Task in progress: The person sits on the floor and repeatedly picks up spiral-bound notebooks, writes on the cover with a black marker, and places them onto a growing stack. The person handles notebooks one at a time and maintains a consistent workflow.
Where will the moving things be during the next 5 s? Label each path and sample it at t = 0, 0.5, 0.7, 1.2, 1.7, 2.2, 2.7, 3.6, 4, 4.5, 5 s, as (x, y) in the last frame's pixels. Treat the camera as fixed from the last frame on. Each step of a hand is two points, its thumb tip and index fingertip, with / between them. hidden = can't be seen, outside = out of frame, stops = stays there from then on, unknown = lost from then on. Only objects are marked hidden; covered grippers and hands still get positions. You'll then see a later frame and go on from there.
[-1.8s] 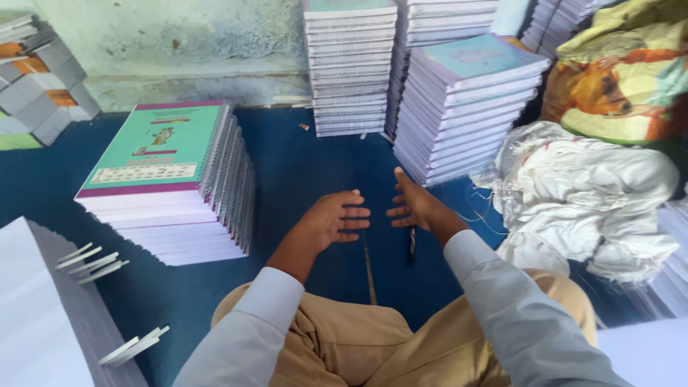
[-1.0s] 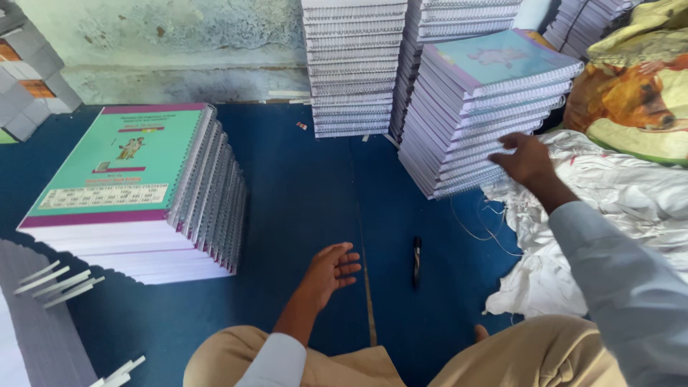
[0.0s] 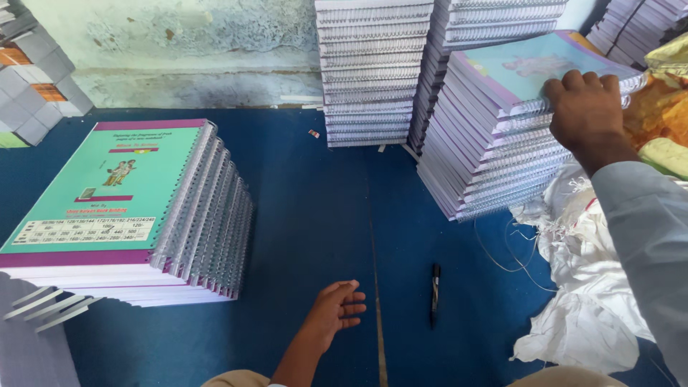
green spiral notebook with cartoon cover: (543, 68) (545, 74) (541, 77) (482, 130) (375, 237) (365, 264) (358, 275) stops
black marker: (434, 295) (434, 295) (434, 295) (434, 295) (434, 295) (434, 295) (434, 295) (430, 294) (435, 264) (412, 312) (402, 312)
left hand: (355, 281)/(359, 286) (351, 281)/(355, 287) (350, 282)/(354, 288) (351, 283)/(353, 283) (335, 271)/(349, 266) (340, 278)/(337, 269) (338, 281)/(331, 283) (334, 296)/(326, 286) (325, 298)/(327, 286) (327, 302)/(321, 289) (327, 303)/(321, 290)
right hand: (560, 100)/(557, 101) (556, 115)/(553, 101) (553, 122)/(552, 98) (525, 125)/(525, 88) (413, 214)/(410, 202) (396, 242)/(401, 231) (390, 265)/(396, 244) (420, 312)/(434, 321) (424, 284)/(426, 292) (384, 313)/(386, 307) (379, 313)/(379, 308)

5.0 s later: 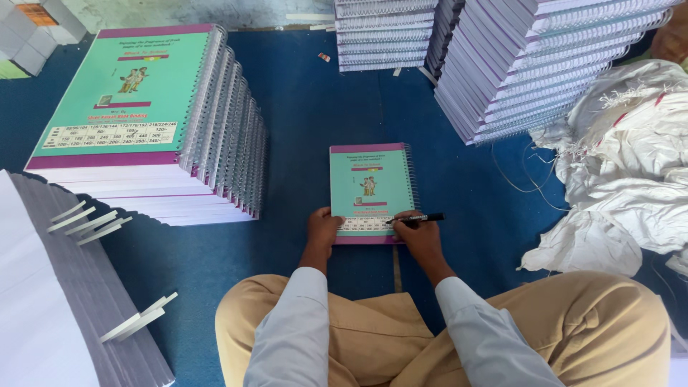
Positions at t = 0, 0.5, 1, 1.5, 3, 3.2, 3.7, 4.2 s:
green spiral notebook with cartoon cover: (372, 192) (372, 192) (372, 193) (373, 193) (382, 167) (382, 170) (382, 142) (294, 37)
black marker: (417, 218) (413, 221) (415, 219) (452, 200) (439, 215) stops
left hand: (345, 216)/(339, 206) (344, 217)/(338, 207) (344, 218)/(337, 208) (343, 218)/(338, 208) (371, 153)/(378, 139) (374, 140)/(383, 133) (347, 91)/(357, 40) (206, 53)/(225, 64)
right hand: (395, 223)/(394, 219) (393, 224)/(393, 219) (396, 224)/(397, 217) (435, 205)/(434, 222) (408, 156)/(400, 106) (407, 170)/(403, 146) (404, 156)/(407, 136) (338, 47)/(337, 38)

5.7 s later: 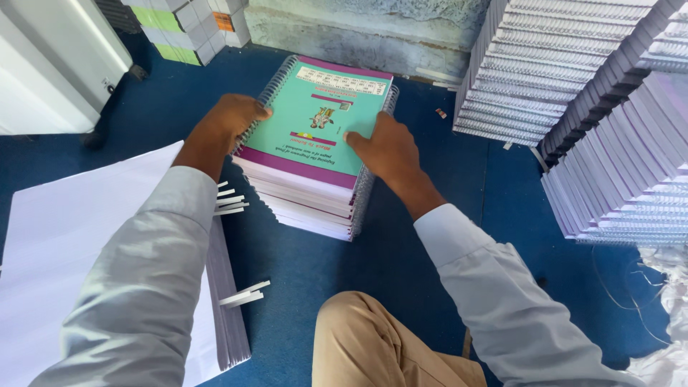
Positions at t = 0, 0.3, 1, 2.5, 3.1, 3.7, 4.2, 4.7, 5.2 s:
green spiral notebook with cartoon cover: (320, 120) (320, 121) (318, 121) (303, 119) stops
light blue spiral notebook with house picture: (675, 95) (675, 95) (675, 95) (675, 95) (675, 95) outside (656, 119) (629, 125) (588, 121)
left hand: (271, 110)/(268, 115) (271, 114)/(268, 116) (271, 115)/(256, 107) (541, 220)/(534, 207) (603, 208)/(592, 200) (599, 206)/(583, 192) (626, 133)/(621, 157) (652, 143)/(645, 152) (622, 118)/(628, 135)
right hand: (348, 136)/(373, 133) (346, 140)/(372, 128) (348, 143)/(381, 124) (580, 240)/(575, 249) (687, 148)/outside outside (677, 155)/outside outside outside

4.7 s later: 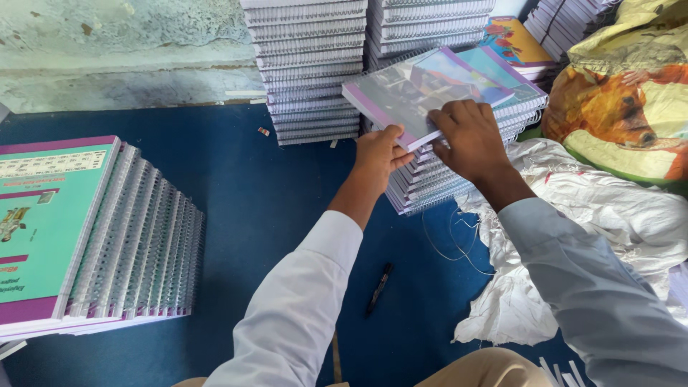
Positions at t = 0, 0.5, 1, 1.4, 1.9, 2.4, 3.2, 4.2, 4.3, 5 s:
light blue spiral notebook with house picture: (425, 95) (392, 101) (331, 110) (343, 189) (329, 254) (326, 279) (321, 275) (325, 266) (327, 266) (337, 270)
black marker: (378, 289) (378, 289) (378, 289) (378, 289) (378, 289) (378, 289) (378, 289) (377, 293) (379, 282) (328, 252)
left hand: (401, 127)/(404, 134) (351, 120)/(373, 129) (300, 172)/(279, 166) (278, 227)/(283, 214) (270, 274)/(268, 267) (277, 288)/(272, 287) (275, 288)/(269, 288) (280, 308)/(266, 294) (281, 303)/(266, 293) (278, 292)/(262, 296)
right hand: (435, 149)/(430, 114) (413, 132)/(411, 112) (361, 140)/(365, 119) (348, 181)/(347, 180) (334, 231)/(336, 230) (324, 262)/(335, 249) (323, 283)/(338, 253) (364, 303)/(374, 309) (372, 292)/(377, 302) (309, 252)/(305, 250)

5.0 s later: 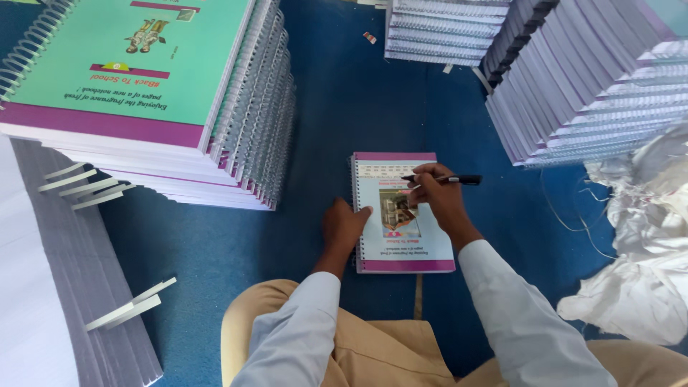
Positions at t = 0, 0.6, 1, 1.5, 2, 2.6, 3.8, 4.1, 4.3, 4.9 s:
light blue spiral notebook with house picture: (402, 212) (398, 211) (397, 210) (397, 211) (397, 210) (400, 212) (404, 209) (408, 206) (410, 207) (431, 207)
black marker: (443, 178) (413, 173) (409, 174) (410, 173) (409, 171) (448, 164) (476, 216) (483, 229) (489, 240) (513, 287)
left hand: (370, 209)/(349, 210) (370, 208)/(350, 209) (369, 209)/(352, 211) (369, 209)/(350, 210) (368, 209)/(350, 209) (370, 209)/(349, 210) (376, 211)/(365, 204) (384, 205)/(373, 196) (395, 201)/(386, 187) (428, 205)/(433, 193)
right hand: (420, 173)/(414, 171) (392, 172)/(389, 169) (389, 174)/(387, 169) (391, 172)/(388, 168) (391, 171)/(388, 168) (436, 156)/(438, 183) (471, 212)/(494, 232) (422, 195)/(423, 173) (411, 177)/(386, 151) (458, 201)/(454, 183)

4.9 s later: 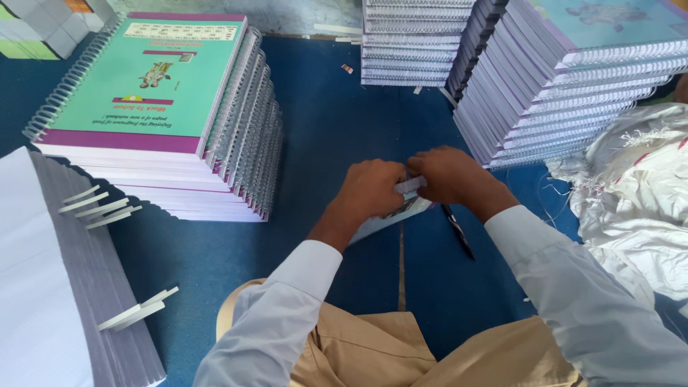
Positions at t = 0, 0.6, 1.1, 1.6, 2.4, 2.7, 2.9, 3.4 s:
light blue spiral notebook with house picture: (400, 201) (405, 211) (390, 140) (329, 72) (157, 55) (146, 59) (147, 59) (147, 64)
left hand: (395, 198)/(399, 188) (378, 172)/(380, 124) (343, 161)/(333, 156) (267, 65)/(258, 62) (99, 48)/(83, 45) (92, 51)/(72, 53) (92, 51)/(70, 48) (92, 60)/(64, 60)
right hand: (423, 195)/(419, 179) (413, 193)/(412, 176) (431, 142)/(437, 123) (387, 71)/(383, 58) (204, 56)/(217, 72) (194, 58)/(220, 80) (197, 60)/(231, 85) (197, 63)/(228, 92)

